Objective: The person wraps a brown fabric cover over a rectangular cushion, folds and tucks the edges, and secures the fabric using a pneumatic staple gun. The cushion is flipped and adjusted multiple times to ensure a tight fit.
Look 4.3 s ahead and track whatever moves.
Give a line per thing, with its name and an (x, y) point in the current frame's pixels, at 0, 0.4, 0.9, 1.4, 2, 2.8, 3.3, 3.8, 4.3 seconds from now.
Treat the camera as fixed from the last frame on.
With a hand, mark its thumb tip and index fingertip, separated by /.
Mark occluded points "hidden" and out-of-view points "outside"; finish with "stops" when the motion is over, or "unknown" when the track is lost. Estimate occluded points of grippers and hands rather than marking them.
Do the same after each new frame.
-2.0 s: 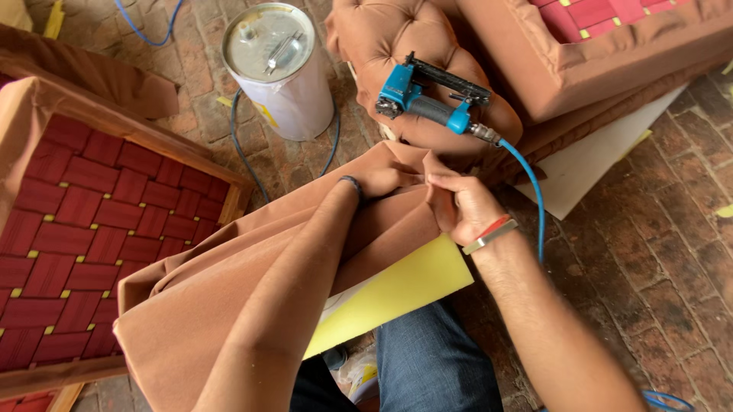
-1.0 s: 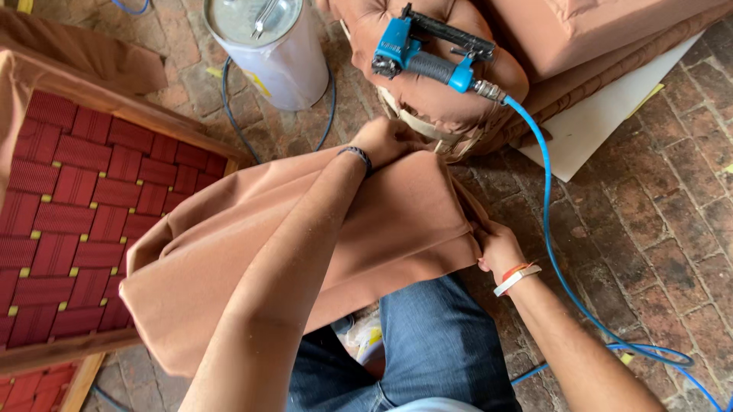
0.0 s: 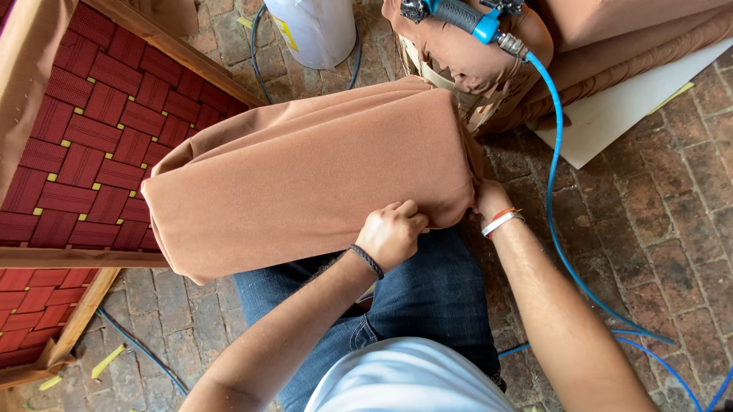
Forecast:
rectangular foam cushion on wooden frame: (309, 181) (298, 189) (282, 192) (314, 184) (310, 180) (305, 183) (294, 195) (301, 190) (314, 213)
brown fabric cover: (309, 177) (298, 185) (279, 186) (311, 179) (304, 172) (302, 180) (292, 190) (300, 185) (312, 207)
left hand: (423, 228)/(421, 227) (422, 228)/(423, 229) (363, 178)/(356, 143) (165, 219)/(195, 224) (164, 230)/(164, 236) (178, 255)/(190, 264) (237, 185)/(223, 162) (241, 166)/(227, 155) (141, 237)/(171, 213)
right hand: (471, 172)/(460, 189) (414, 135)/(421, 119) (379, 112)/(398, 92) (322, 120)/(341, 126) (116, 231)/(125, 188) (182, 258)/(145, 220) (244, 274)/(242, 245) (379, 122)/(425, 81) (421, 141)/(423, 110)

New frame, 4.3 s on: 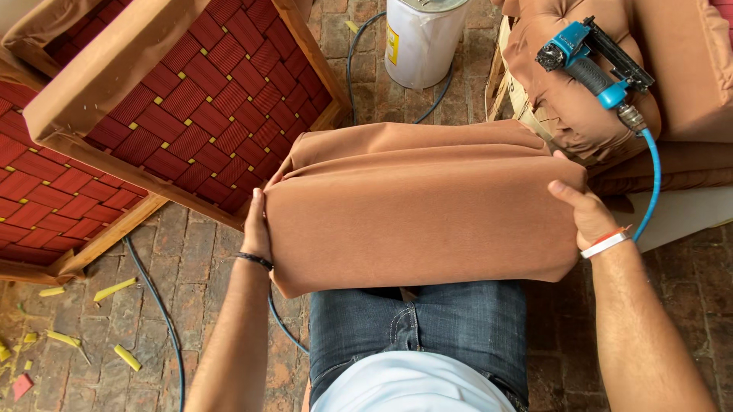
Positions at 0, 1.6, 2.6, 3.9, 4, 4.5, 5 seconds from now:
rectangular foam cushion on wooden frame: (418, 217) (407, 209) (417, 235) (378, 225) (380, 221) (383, 229) (385, 223)
brown fabric cover: (418, 212) (407, 209) (419, 230) (377, 222) (378, 216) (382, 226) (384, 221)
right hand: (552, 182)/(552, 154) (466, 167)/(478, 168) (462, 162)/(467, 160) (427, 175)/(422, 163) (425, 174)/(423, 167) (425, 167)/(429, 161) (460, 173)/(453, 170)

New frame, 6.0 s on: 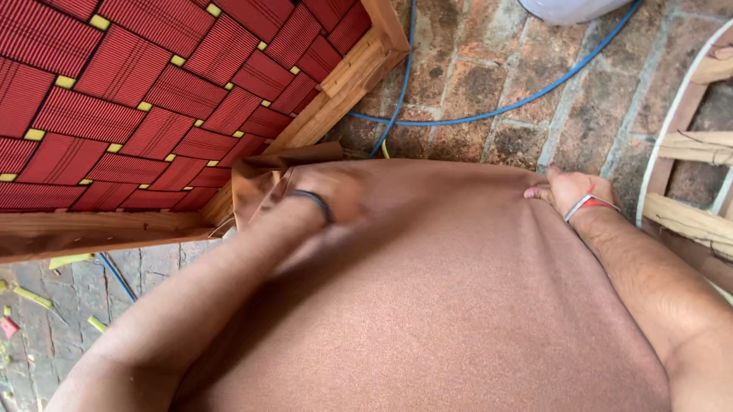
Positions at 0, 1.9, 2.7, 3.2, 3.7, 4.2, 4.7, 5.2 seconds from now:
rectangular foam cushion on wooden frame: (429, 298) outside outside outside outside outside outside outside
brown fabric cover: (429, 292) outside outside outside outside outside outside outside
right hand: (524, 192)/(553, 178) outside outside outside outside outside outside outside

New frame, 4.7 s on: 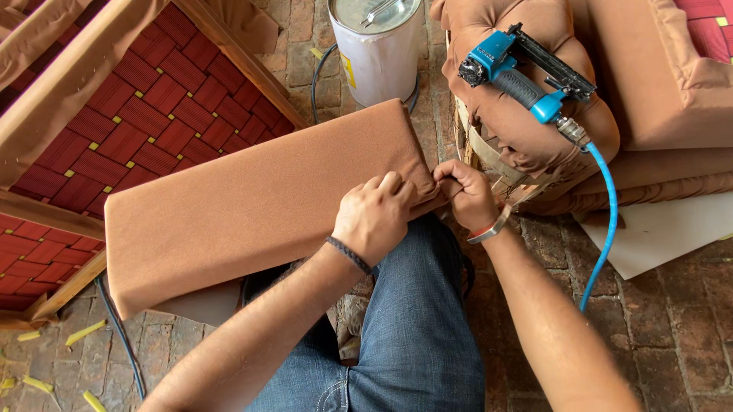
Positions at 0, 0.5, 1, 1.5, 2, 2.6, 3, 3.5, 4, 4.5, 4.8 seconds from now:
rectangular foam cushion on wooden frame: (269, 206) (271, 202) (267, 195) (264, 201) (165, 202) (139, 249) (128, 248) (260, 219) (258, 218) (258, 206) (255, 200)
brown fabric cover: (269, 206) (271, 202) (267, 193) (264, 201) (164, 200) (137, 246) (128, 248) (260, 219) (258, 218) (258, 206) (255, 200)
left hand: (410, 209)/(409, 189) (400, 211)/(404, 197) (399, 206)/(404, 197) (369, 164)/(357, 126) (150, 187)/(119, 154) outside outside (93, 208)/(109, 211) (336, 131)/(336, 144) (352, 113)/(349, 135) (359, 114)/(348, 104)
right hand: (443, 180)/(437, 180) (443, 182)/(438, 184) (413, 208)/(439, 192) (422, 195)/(447, 198) (306, 181)/(317, 177) (272, 176)/(300, 166) (315, 153)/(337, 176) (386, 182)/(412, 198) (400, 183)/(421, 198) (387, 100)/(383, 113) (405, 109)/(396, 116)

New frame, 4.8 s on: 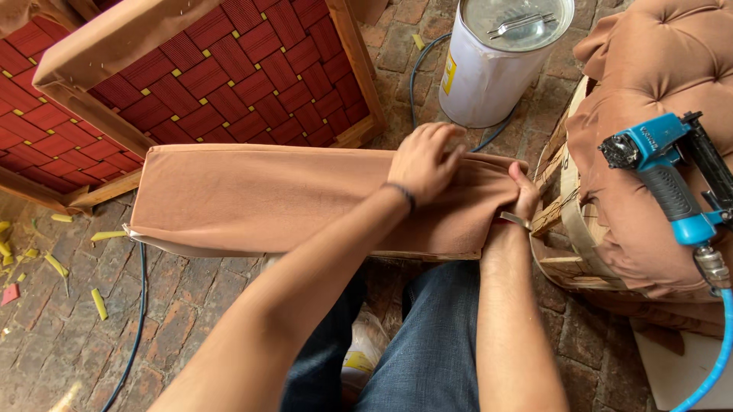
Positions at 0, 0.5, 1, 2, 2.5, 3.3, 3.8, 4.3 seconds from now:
left hand: (472, 161)/(460, 141) (473, 245)/(476, 239) (477, 243)/(481, 232) (438, 239)/(438, 231) (448, 253)/(450, 248) (460, 240)/(466, 233) (459, 249)/(463, 239) (454, 240)/(460, 230)
right hand: (514, 161)/(497, 161) (537, 185)/(542, 179) (503, 244)/(482, 223) (490, 239)/(474, 227) (496, 150)/(475, 175) (483, 188)/(474, 188) (496, 235)/(480, 225) (504, 247)/(490, 227)

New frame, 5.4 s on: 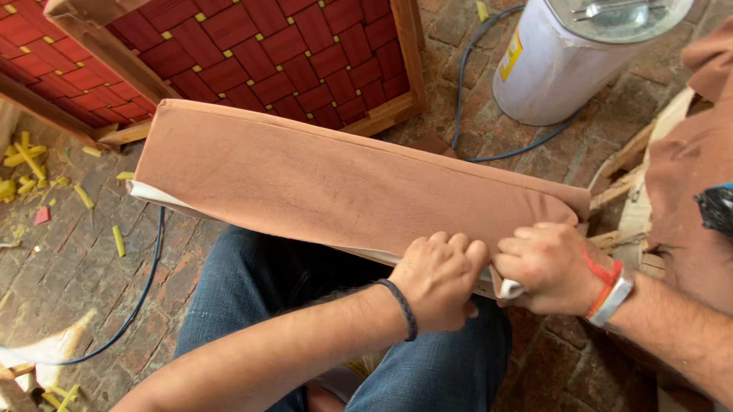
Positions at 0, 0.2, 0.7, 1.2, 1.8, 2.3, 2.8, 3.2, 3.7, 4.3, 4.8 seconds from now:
rectangular foam cushion on wooden frame: (349, 195) (348, 191) (368, 206) (359, 209) (352, 197) (358, 177) (337, 173) (327, 178) (327, 185) (323, 186) (317, 191)
brown fabric cover: (349, 195) (348, 191) (368, 206) (359, 209) (352, 197) (358, 177) (338, 171) (328, 175) (330, 180) (324, 184) (319, 189)
blue pneumatic staple gun: (717, 208) (717, 208) (717, 208) (717, 208) (717, 208) (656, 279) (596, 347) (551, 400) (488, 350) (491, 369) outside
left hand: (463, 298)/(466, 266) (466, 293)/(474, 276) (289, 136)/(293, 123) (448, 175)/(474, 167) (504, 302)/(534, 251) (516, 275)/(541, 257) (520, 269)/(525, 256) (532, 268)/(533, 257) (535, 264)/(539, 254) (530, 274)/(538, 263) (552, 281)/(539, 273)
right hand: (498, 283)/(514, 273) (508, 294)/(519, 286) (513, 308)/(519, 293) (508, 314)/(517, 299) (507, 303)/(525, 300) (560, 292)/(564, 277) unknown

